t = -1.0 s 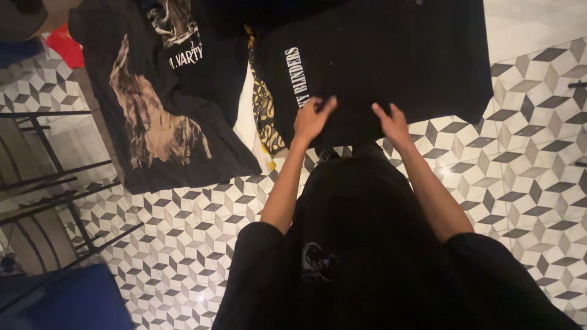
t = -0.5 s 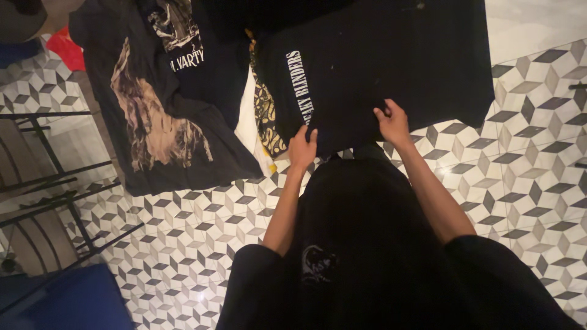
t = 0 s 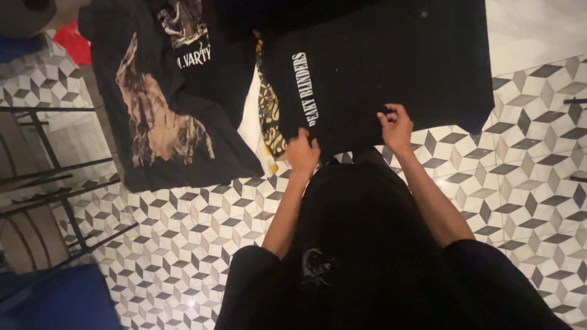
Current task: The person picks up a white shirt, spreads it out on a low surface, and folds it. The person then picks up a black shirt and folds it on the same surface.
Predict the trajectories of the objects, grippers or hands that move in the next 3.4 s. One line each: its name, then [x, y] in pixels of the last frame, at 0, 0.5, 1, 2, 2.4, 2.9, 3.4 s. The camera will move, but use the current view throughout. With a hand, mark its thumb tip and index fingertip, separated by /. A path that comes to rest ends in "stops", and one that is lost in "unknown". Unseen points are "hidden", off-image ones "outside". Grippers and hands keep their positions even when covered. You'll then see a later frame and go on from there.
black Peaky Blinders T-shirt: [379, 73] [379, 68] [386, 40] [393, 43] [399, 38] [404, 38] [413, 46]
left hand: [316, 140]/[307, 133] [352, 127]/[347, 101] [323, 112]/[313, 92] [295, 26]/[292, 25] [296, 28]/[294, 24] [309, 18]/[306, 26] [339, 41]/[329, 50]
right hand: [380, 115]/[388, 107] [359, 124]/[365, 100] [404, 100]/[410, 73] [335, 7]/[335, 6] outside outside [383, 12]/[392, 9]

